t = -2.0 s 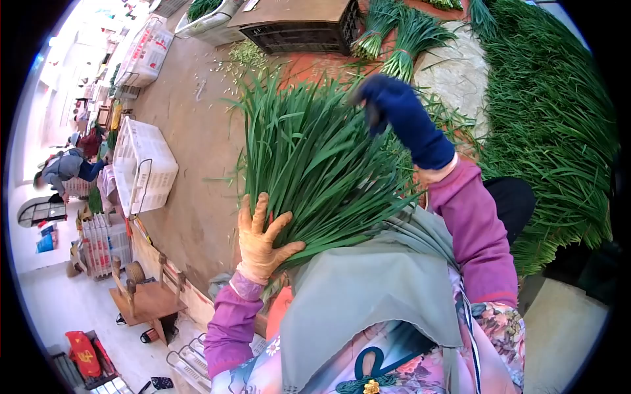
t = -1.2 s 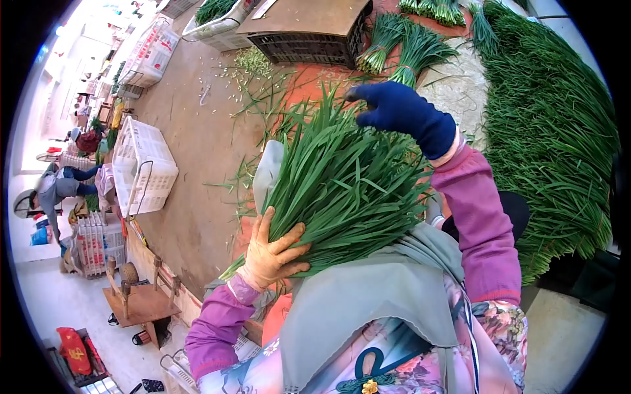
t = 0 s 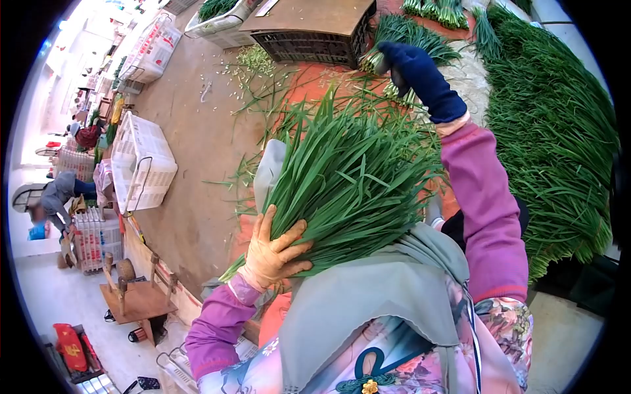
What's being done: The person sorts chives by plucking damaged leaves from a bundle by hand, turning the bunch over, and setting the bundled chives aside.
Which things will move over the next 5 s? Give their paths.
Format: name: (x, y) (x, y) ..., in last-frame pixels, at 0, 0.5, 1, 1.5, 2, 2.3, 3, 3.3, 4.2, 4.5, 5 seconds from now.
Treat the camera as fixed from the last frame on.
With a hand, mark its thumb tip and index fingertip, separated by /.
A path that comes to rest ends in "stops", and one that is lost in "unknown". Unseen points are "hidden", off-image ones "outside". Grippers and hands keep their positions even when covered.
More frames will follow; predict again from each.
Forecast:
right hand: (384, 48)/(376, 62) (340, 106)/(321, 93) (357, 112)/(326, 79) (351, 66)/(346, 79) (321, 162)/(324, 150) (313, 128)/(314, 140) (342, 88)/(330, 97) (344, 82)/(342, 70) (370, 230)/(339, 224) (376, 223)/(347, 215) (378, 228)/(354, 221)

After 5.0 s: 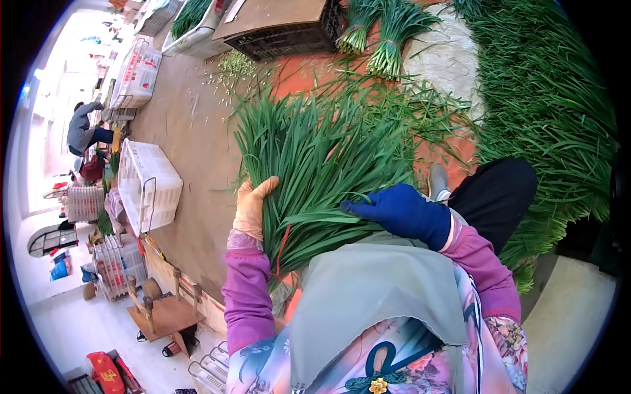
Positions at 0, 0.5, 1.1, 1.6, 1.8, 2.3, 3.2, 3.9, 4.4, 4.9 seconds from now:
bundle of green chives with red band: (308, 187) (304, 187) (316, 184) (324, 186) (326, 187) (330, 189) (331, 190) (328, 191) (331, 188) (316, 199)
left hand: (275, 180)/(273, 171) (266, 180)/(267, 175) (285, 192)/(281, 179) (291, 196)/(290, 186) (294, 202)/(293, 191) (303, 194)/(303, 184) (305, 194)/(307, 184) (305, 194)/(307, 182) (307, 194)/(306, 184) (296, 198)/(260, 166)
right hand: (370, 212)/(341, 209) (377, 200)/(353, 189) (335, 110)/(310, 80) (350, 93)/(345, 79) (349, 107)/(344, 102) (320, 134)/(314, 120) (314, 86)/(295, 82) (303, 109)/(286, 98) (292, 92)/(296, 90) (345, 194)/(326, 157)

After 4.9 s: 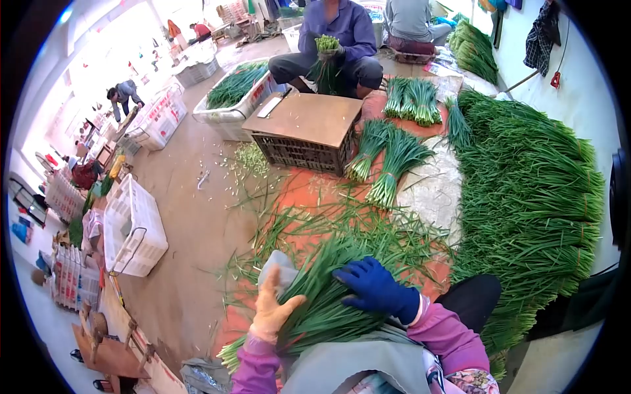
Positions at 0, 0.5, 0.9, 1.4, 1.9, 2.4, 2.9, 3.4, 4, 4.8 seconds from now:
bundle of green chives with red band: (320, 303) (314, 300) (278, 292) (306, 282) (287, 297) (286, 285) (294, 295) (308, 303) (314, 303) (319, 306)
left hand: (302, 300)/(274, 267) (281, 343)/(262, 302) (264, 319)/(258, 292) (294, 280)/(291, 268) (255, 279)/(255, 277) (266, 285)/(268, 278) (273, 295)/(273, 287) (282, 310)/(284, 298) (293, 308)/(296, 298) (292, 303)/(295, 293)
right hand: (345, 303)/(337, 272) (403, 248)/(413, 223) (430, 253)/(435, 234) (316, 343)/(298, 334) (323, 325)/(303, 313) (293, 317)/(279, 300) (324, 241)/(320, 241) (334, 247)/(331, 229) (336, 246)/(335, 235) (338, 197)/(330, 206)

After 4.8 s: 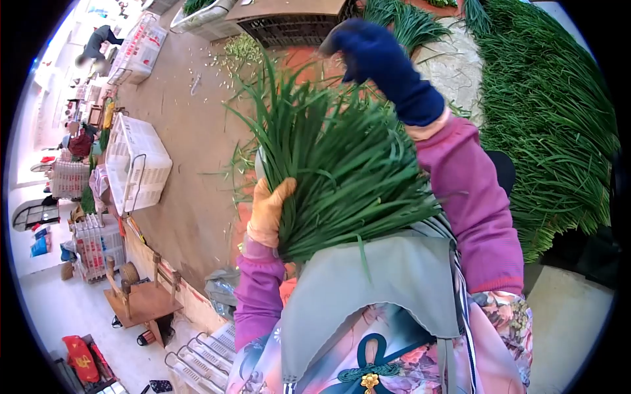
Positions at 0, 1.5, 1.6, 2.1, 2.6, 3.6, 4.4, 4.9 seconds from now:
bundle of green chives with red band: (327, 182) (316, 177) (314, 178) (313, 178) (283, 169) (271, 164) (280, 162) (283, 162)
left hand: (293, 181)/(296, 169) (290, 168)/(291, 160) (281, 168)/(276, 157) (272, 195)/(251, 170) (252, 235)/(261, 201) (255, 175)/(254, 168) (256, 180)/(257, 172) (258, 182)/(257, 172)
right hand: (335, 35)/(325, 48) (332, 157)/(328, 119) (324, 192)/(307, 153) (351, 186)/(329, 154) (434, 139)/(441, 109) (307, 181)/(287, 171) (360, 134)/(355, 124) (336, 149)/(342, 150)

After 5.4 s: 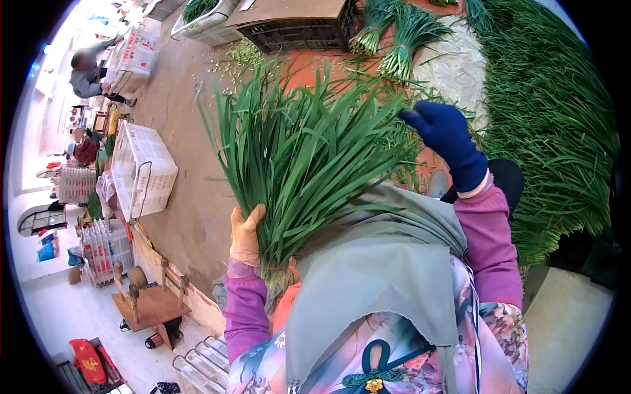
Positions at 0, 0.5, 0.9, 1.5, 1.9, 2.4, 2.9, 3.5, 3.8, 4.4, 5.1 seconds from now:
bundle of green chives with red band: (291, 177) (302, 180) (307, 181) (293, 186) (285, 187) (288, 180) (286, 186) (298, 179) (279, 182) (296, 177) (291, 181)
left hand: (263, 206)/(263, 194) (272, 212)/(270, 201) (276, 213)/(274, 199) (262, 211)/(262, 198) (247, 196)/(250, 187) (265, 192)/(267, 185) (259, 198)/(260, 188) (279, 240)/(253, 202) (262, 210)/(258, 194) (274, 181)/(270, 171) (260, 189)/(261, 182)
right hand: (405, 118)/(415, 119) (342, 109)/(350, 84) (385, 91)/(388, 86) (334, 184)/(300, 140) (372, 253)/(334, 244) (329, 149)/(312, 116) (340, 209)/(312, 200) (357, 164)/(349, 132) (405, 140)/(411, 105) (320, 206)/(279, 172) (339, 217)/(309, 202)

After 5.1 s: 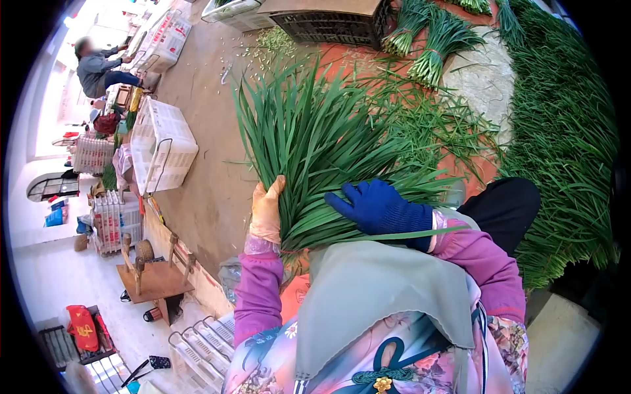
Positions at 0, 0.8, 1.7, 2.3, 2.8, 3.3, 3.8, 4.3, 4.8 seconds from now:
bundle of green chives with red band: (314, 172) (331, 178) (331, 172) (333, 173) (335, 179) (344, 176) stops
left hand: (281, 177)/(283, 170) (287, 185)/(288, 176) (286, 186)/(288, 175) (288, 185)/(289, 174) (293, 190)/(294, 180) (302, 197)/(301, 184) (306, 195)/(306, 183) stops
right hand: (357, 214)/(329, 195) (372, 127)/(369, 105) (376, 136)/(378, 112) (389, 114)/(382, 113) (407, 95)/(400, 98) (384, 81)/(367, 54) (382, 42)/(374, 24) (388, 27)/(376, 34) (330, 90)/(335, 87)

